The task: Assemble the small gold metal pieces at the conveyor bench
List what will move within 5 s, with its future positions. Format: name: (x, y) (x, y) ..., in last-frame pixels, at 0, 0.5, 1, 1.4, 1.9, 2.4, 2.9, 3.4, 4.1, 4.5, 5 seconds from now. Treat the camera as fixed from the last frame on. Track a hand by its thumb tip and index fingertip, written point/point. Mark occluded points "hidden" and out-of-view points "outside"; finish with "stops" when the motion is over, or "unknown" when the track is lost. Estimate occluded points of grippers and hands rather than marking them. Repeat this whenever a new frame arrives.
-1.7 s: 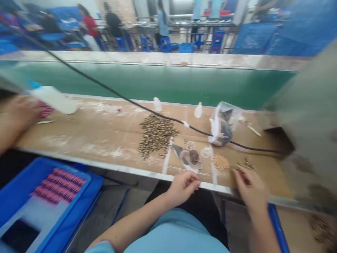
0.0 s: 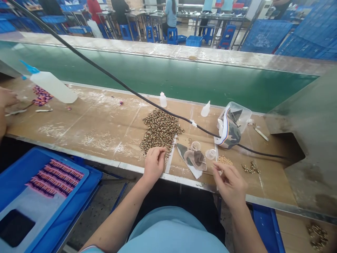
thin wooden pick: (211, 161) (191, 150) (193, 150) (201, 153) (196, 157) (194, 157) (196, 156) (197, 149) (199, 153) (195, 155) (193, 157)
left hand: (162, 153)/(165, 153) (185, 156)/(184, 155) (188, 157)/(186, 155) (190, 158)/(186, 157) stops
right hand: (215, 167)/(213, 163) (197, 151)/(195, 149) (198, 149)/(198, 149) (209, 152)/(208, 155) (203, 157)/(202, 159) (201, 157)/(200, 160) (204, 156)/(202, 159) (201, 146)/(201, 149) (205, 152)/(205, 156) (201, 155)/(200, 159) (199, 158)/(199, 160)

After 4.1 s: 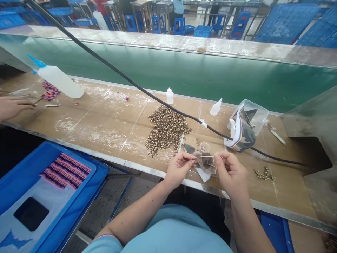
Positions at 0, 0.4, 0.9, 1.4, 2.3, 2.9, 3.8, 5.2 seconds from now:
thin wooden pick: (209, 156) (204, 158) (203, 160) (206, 152) (235, 176) (231, 174) (229, 173) (208, 175)
small gold metal piece: (197, 159) (196, 160) (196, 160) (197, 160) (205, 171) (206, 173) stops
left hand: (197, 161)/(193, 160) (197, 161)/(193, 160) (197, 161)/(194, 160) (198, 162)/(193, 161) (204, 172)/(199, 169) (207, 176)/(200, 173) stops
right hand: (216, 156)/(215, 159) (211, 159)/(210, 163) (209, 162)/(208, 163) (211, 152)/(210, 153) (240, 181)/(235, 182) (236, 179)/(232, 179) (233, 178)/(230, 180) (211, 175)/(208, 177)

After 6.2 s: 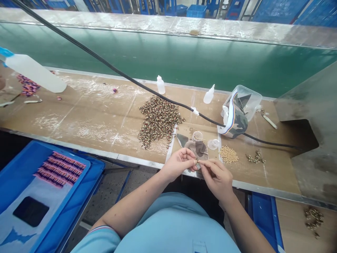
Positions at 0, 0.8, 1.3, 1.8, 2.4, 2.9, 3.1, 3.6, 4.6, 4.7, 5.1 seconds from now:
thin wooden pick: (201, 162) (202, 163) (200, 163) (200, 163) (200, 163) (201, 165) (201, 166) (201, 164) (235, 154) (244, 156) (233, 152)
left hand: (201, 161)/(194, 158) (201, 162)/(194, 158) (201, 162)/(193, 158) (201, 163)/(194, 159) (199, 161)/(195, 160) (198, 164)/(195, 164) (197, 166)/(195, 165) (199, 166)/(195, 164) (200, 169)/(199, 167) (196, 167)/(197, 168) (166, 147)/(169, 146)
right hand: (203, 166)/(199, 163) (203, 164)/(201, 165) (203, 163)/(201, 165) (203, 163)/(201, 166) (201, 165)/(201, 165) (203, 167)/(200, 165) (203, 167)/(200, 166) (203, 168)/(200, 163) (239, 156)/(238, 155) (248, 154)/(247, 155) (237, 154)/(237, 153)

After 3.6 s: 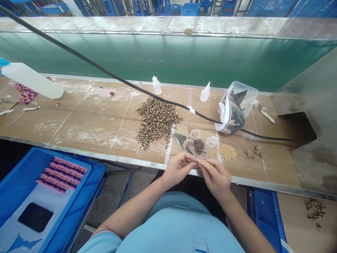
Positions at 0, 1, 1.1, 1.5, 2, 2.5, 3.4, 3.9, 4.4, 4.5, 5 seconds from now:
thin wooden pick: (200, 162) (233, 150) (242, 152) (231, 148) (197, 137) (193, 140) (197, 144) (193, 146) (199, 139) stops
small gold metal piece: hidden hidden hidden hidden (172, 145) (187, 146) stops
left hand: (198, 164)/(194, 162) (199, 167)/(198, 165) (195, 165)/(196, 166) (164, 147)/(167, 146) (171, 148)/(172, 147) (187, 146)/(185, 146) stops
right hand: (202, 166)/(198, 161) (237, 152)/(236, 151) (246, 150)/(246, 150) (235, 150)/(235, 149) (200, 140)/(199, 138) (198, 138)/(196, 138) (205, 143)/(205, 146) (200, 146)/(200, 149) (205, 139)/(204, 142) (204, 137)/(204, 139) (202, 137)/(203, 138)

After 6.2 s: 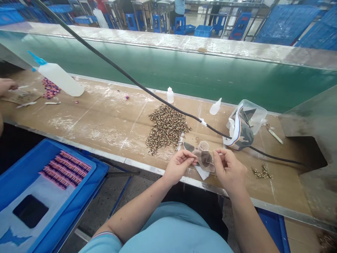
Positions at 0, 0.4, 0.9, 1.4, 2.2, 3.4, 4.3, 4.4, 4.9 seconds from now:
thin wooden pick: (209, 151) (214, 159) (234, 174) (231, 174) (221, 177) (209, 170) stops
small gold metal piece: (196, 158) (198, 159) (207, 169) (205, 169) (206, 169) (206, 169) (207, 171) stops
left hand: (197, 159)/(193, 158) (196, 159)/(193, 158) (208, 170)/(203, 168) (206, 170)/(202, 169) (208, 170)/(203, 168) (208, 168)/(202, 167) (210, 172)/(203, 170) stops
right hand: (215, 153)/(213, 154) (221, 163)/(218, 163) (240, 178)/(237, 180) (237, 178)/(232, 178) (232, 178)/(230, 180) (212, 173)/(208, 172) stops

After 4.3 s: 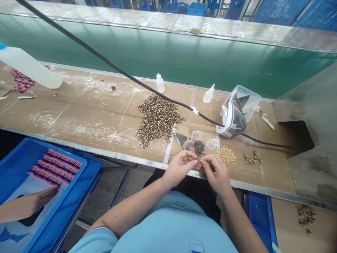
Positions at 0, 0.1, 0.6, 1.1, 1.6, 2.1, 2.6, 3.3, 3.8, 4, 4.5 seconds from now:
thin wooden pick: (201, 161) (202, 161) (201, 161) (201, 161) (200, 163) (200, 163) (201, 164) (206, 160) (238, 159) (251, 159) (196, 141)
small gold metal piece: (199, 160) (199, 160) (199, 162) (198, 161) (198, 161) (197, 161) (198, 163) (202, 161) (236, 160) (248, 159) hidden
left hand: (201, 161)/(195, 160) (201, 161)/(195, 160) (202, 161)/(195, 160) (201, 161)/(195, 159) (201, 160)/(195, 159) (201, 160)/(195, 159) (200, 164)/(196, 162) (200, 164)/(197, 161) (166, 141)/(167, 142) (167, 143)/(169, 144) (171, 144)/(173, 144)
right hand: (204, 161)/(202, 163) (204, 161)/(202, 163) (204, 161)/(201, 163) (203, 163)/(199, 162) (203, 165)/(198, 161) (203, 168)/(197, 162) (202, 166)/(199, 163) (214, 163)/(212, 162) unknown

